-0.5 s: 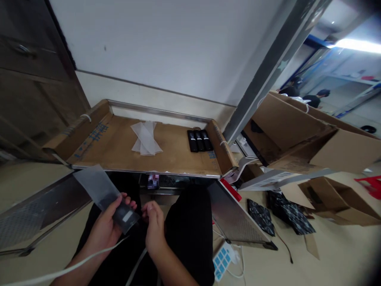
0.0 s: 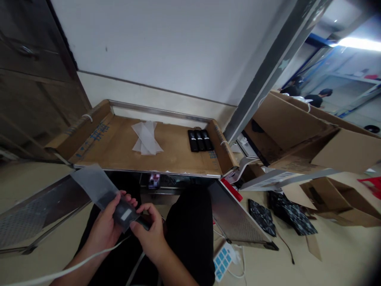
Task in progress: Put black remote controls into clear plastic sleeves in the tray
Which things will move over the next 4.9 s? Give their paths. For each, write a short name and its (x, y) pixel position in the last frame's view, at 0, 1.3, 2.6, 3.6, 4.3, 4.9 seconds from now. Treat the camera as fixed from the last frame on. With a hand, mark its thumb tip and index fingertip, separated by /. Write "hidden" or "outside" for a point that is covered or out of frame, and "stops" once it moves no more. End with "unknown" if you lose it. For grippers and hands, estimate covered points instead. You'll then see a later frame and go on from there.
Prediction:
black remote control: (126, 214) (124, 215) (125, 219) (115, 204) (133, 209) (136, 211)
clear plastic sleeve: (104, 195) (92, 195) (88, 234) (112, 204) (131, 221) (132, 221)
left hand: (122, 195)/(124, 193) (117, 197)/(123, 190) (126, 216)/(131, 219) (105, 187)/(119, 183) (129, 186)/(139, 192) (132, 189)/(134, 196)
right hand: (131, 224)/(139, 215) (141, 229)/(140, 211) (141, 214)/(143, 217) (148, 222)/(150, 221) (130, 225)/(128, 220) (130, 226)/(129, 216)

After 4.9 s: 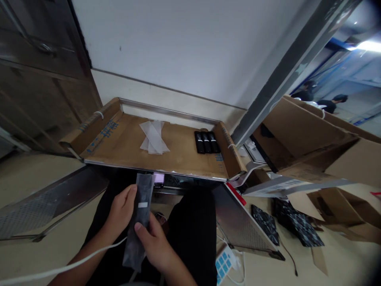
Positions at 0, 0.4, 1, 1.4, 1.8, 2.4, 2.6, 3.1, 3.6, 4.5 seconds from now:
black remote control: (142, 209) (137, 188) (120, 126) stops
clear plastic sleeve: (139, 218) (136, 201) (119, 129) (118, 133) stops
black remote control: (199, 142) (199, 142) (199, 142) (199, 142) (199, 142) (199, 142) (198, 138) (185, 138) (168, 136) (160, 233)
clear plastic sleeve: (154, 137) (154, 137) (154, 137) (154, 137) (154, 137) (154, 137) (154, 137) (154, 137) (154, 136) (137, 203)
left hand: (139, 187)/(141, 193) (141, 175)/(144, 178) (121, 128)/(115, 123) (122, 148)/(126, 144) (124, 149)/(127, 148) (131, 151)/(132, 151) (146, 144)/(147, 142) (151, 142)/(150, 139) (151, 148)/(152, 141) (143, 202)/(149, 194)
right hand: (137, 223)/(135, 214) (132, 230)/(132, 230) (163, 219)/(162, 224) (162, 196)/(160, 188) (165, 181)/(161, 177) (195, 146)/(199, 143) (194, 146)/(200, 143) (177, 148)/(180, 146) (167, 148)/(171, 145) (152, 241)/(156, 234)

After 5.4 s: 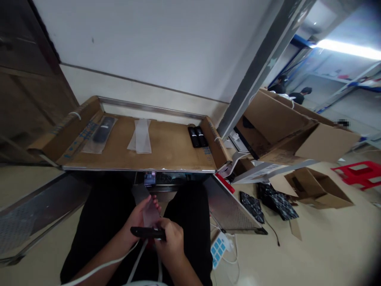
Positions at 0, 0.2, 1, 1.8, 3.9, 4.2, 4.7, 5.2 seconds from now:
black remote control: (149, 233) (153, 232) (173, 221) (176, 209) (148, 221) (154, 222) (162, 236) (154, 225)
clear plastic sleeve: (149, 211) (150, 210) (149, 202) (144, 196) (141, 193) (138, 190) (136, 194) (143, 198)
left hand: (153, 198)/(154, 197) (149, 194)/(152, 194) (138, 183)/(148, 185) (149, 188)/(150, 184) (154, 196)/(154, 195) (149, 191)/(149, 190) (141, 187)/(143, 185) (152, 196)/(153, 192)
right hand: (158, 228)/(155, 226) (159, 228)/(156, 224) (166, 222)/(168, 221) (161, 219)/(164, 217) (141, 246)/(141, 236) (144, 244)/(148, 231) (156, 251)/(160, 242) (150, 233)/(152, 224)

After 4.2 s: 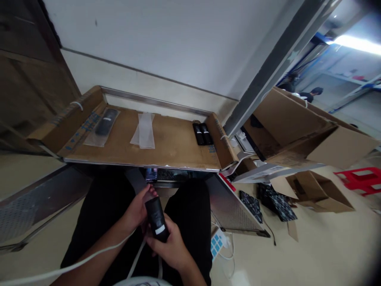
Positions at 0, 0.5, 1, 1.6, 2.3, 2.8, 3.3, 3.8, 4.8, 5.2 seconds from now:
black remote control: (157, 221) (164, 235) (156, 224) (150, 215) (145, 206) (146, 208) (149, 214) (150, 208) stops
clear plastic sleeve: (141, 186) (138, 190) (145, 194) (142, 195) (143, 194) (144, 196) (146, 206) (148, 202) stops
left hand: (151, 187)/(151, 186) (143, 182)/(145, 181) (155, 193)/(155, 189) (153, 194)/(153, 193) (150, 198)/(152, 195) (149, 199)/(154, 198) unknown
right hand: (146, 241)/(150, 228) (158, 249)/(161, 239) (152, 231)/(154, 221) (152, 238)/(158, 219) (143, 233)/(151, 218) (146, 234)/(145, 217) (155, 227)/(151, 221) (157, 215)/(164, 214) (169, 215)/(169, 222) (162, 222)/(163, 225)

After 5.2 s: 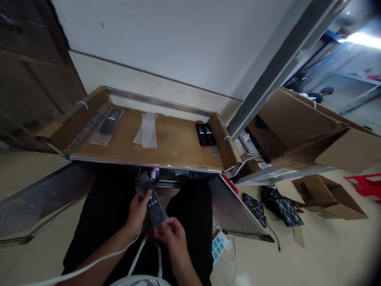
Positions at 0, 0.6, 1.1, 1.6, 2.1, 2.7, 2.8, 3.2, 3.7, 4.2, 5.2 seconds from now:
black remote control: (154, 205) (153, 207) (158, 206) (157, 205) (155, 208) (154, 211) (153, 212) (154, 213) (154, 211) (156, 210) (128, 128)
clear plastic sleeve: (151, 200) (150, 200) (155, 201) (154, 200) (152, 202) (151, 205) (150, 206) (154, 214) (156, 217) (156, 217) (125, 138)
left hand: (152, 190)/(147, 198) (147, 190)/(148, 194) (147, 190)/(148, 195) (144, 191)/(146, 196) (146, 194)/(147, 198) (151, 189)/(152, 190) (151, 189)/(152, 190) (149, 192)/(154, 193) (153, 194)/(158, 193) (158, 197)/(159, 193) (135, 129)/(135, 134)
right hand: (163, 222)/(164, 225) (161, 214)/(157, 219) (162, 216)/(160, 216) (158, 222)/(164, 214) (151, 229)/(155, 218) (149, 231)/(149, 227) (150, 232)/(150, 228) (163, 226)/(161, 237) (161, 232)/(161, 242) (156, 226)/(154, 231) (160, 236)/(161, 215)

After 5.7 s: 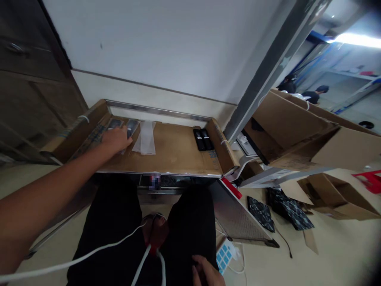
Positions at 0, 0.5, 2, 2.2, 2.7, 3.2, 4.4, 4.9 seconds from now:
black remote control: (129, 130) (121, 129) (116, 133) stops
clear plastic sleeve: (127, 137) (120, 136) (113, 137) stops
black remote control: (199, 140) (199, 140) (198, 137) (194, 140) (192, 144) (188, 148) stops
clear plastic sleeve: (147, 138) (147, 138) (145, 138) (145, 138) (154, 132) (154, 131) (150, 131) (146, 136)
left hand: (133, 138)/(123, 134) (129, 138)/(114, 133) (146, 150)/(147, 151) (147, 150)/(148, 150) (172, 142)/(171, 144) (171, 142)/(172, 140) stops

